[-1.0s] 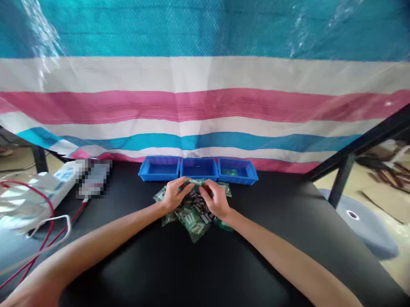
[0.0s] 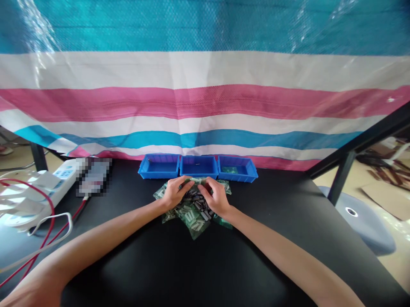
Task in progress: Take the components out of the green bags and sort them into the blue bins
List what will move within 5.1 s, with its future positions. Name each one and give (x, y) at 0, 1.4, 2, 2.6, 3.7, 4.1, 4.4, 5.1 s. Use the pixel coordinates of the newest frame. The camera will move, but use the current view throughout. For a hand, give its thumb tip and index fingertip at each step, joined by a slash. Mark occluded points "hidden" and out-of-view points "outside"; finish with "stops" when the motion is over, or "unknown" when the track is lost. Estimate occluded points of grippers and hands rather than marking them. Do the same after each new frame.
left hand: (193, 182)/(193, 182) (193, 181)/(189, 191) (194, 184)/(194, 181) (194, 188)/(195, 185) (195, 185)/(195, 184) (196, 186)/(195, 186) (196, 186)/(195, 185) (192, 181)/(192, 186)

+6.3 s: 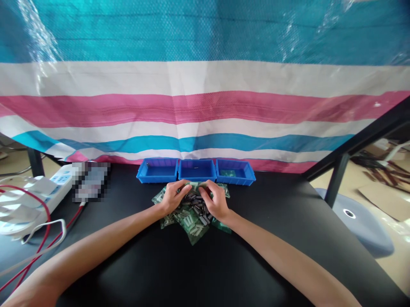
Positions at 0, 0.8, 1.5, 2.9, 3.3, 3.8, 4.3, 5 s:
small green plastic bag: (195, 186) (222, 166) (226, 171) stops
left hand: (191, 185)/(188, 192) (186, 184)/(189, 192) (180, 181)/(181, 172) (184, 224)/(185, 191) (187, 211)/(191, 190) (195, 186)/(196, 182) (189, 183)/(192, 182) (191, 186)/(192, 181)
right hand: (201, 188)/(200, 192) (226, 164)/(229, 172) (220, 179)/(214, 173) (204, 213)/(202, 191) (200, 204)/(196, 200) (203, 183)/(199, 183) (203, 186)/(199, 185) (199, 190)/(195, 184)

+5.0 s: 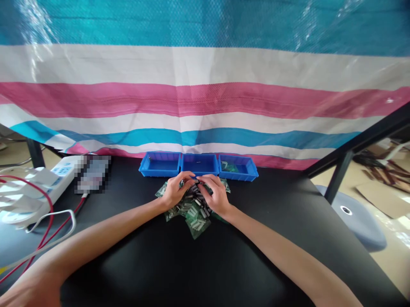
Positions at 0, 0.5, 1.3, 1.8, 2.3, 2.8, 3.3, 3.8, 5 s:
small metal cylindrical component: (195, 179) (196, 180) (197, 178) (196, 179) (197, 181) (194, 175) (164, 147) (154, 154) hidden
left hand: (193, 180)/(194, 175) (196, 184)/(196, 177) (191, 182)/(195, 176) (193, 182)/(193, 178) (196, 184)/(196, 178) (192, 178)/(193, 173) (167, 148)/(166, 147) (153, 157)/(154, 156) (151, 158)/(151, 155)

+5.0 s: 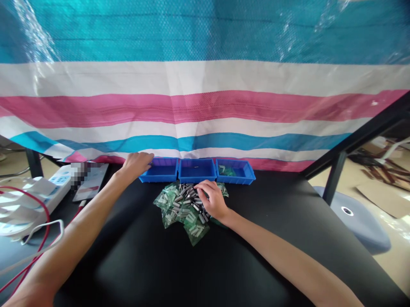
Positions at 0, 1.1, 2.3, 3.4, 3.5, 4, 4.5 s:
small metal cylindrical component: hidden hidden hidden (190, 198) (189, 197) (191, 184) (192, 187)
left hand: (149, 164)/(149, 161) (155, 164)/(150, 163) (188, 205)/(186, 204) (187, 201)/(183, 204) (188, 197)/(185, 200) (189, 184)/(189, 183) (190, 188)/(190, 187)

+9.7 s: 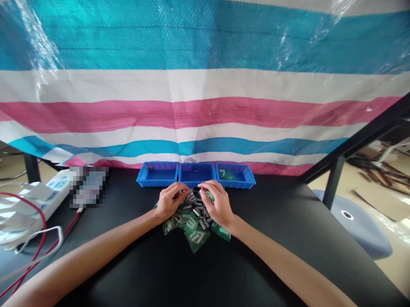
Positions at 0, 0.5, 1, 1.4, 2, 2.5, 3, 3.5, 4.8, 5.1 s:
left hand: (188, 193)/(189, 190) (189, 194)/(190, 192) (185, 193)/(185, 192) (184, 193)/(183, 191) (183, 193)/(181, 191) stops
right hand: (203, 190)/(198, 188) (199, 193)/(197, 195) stops

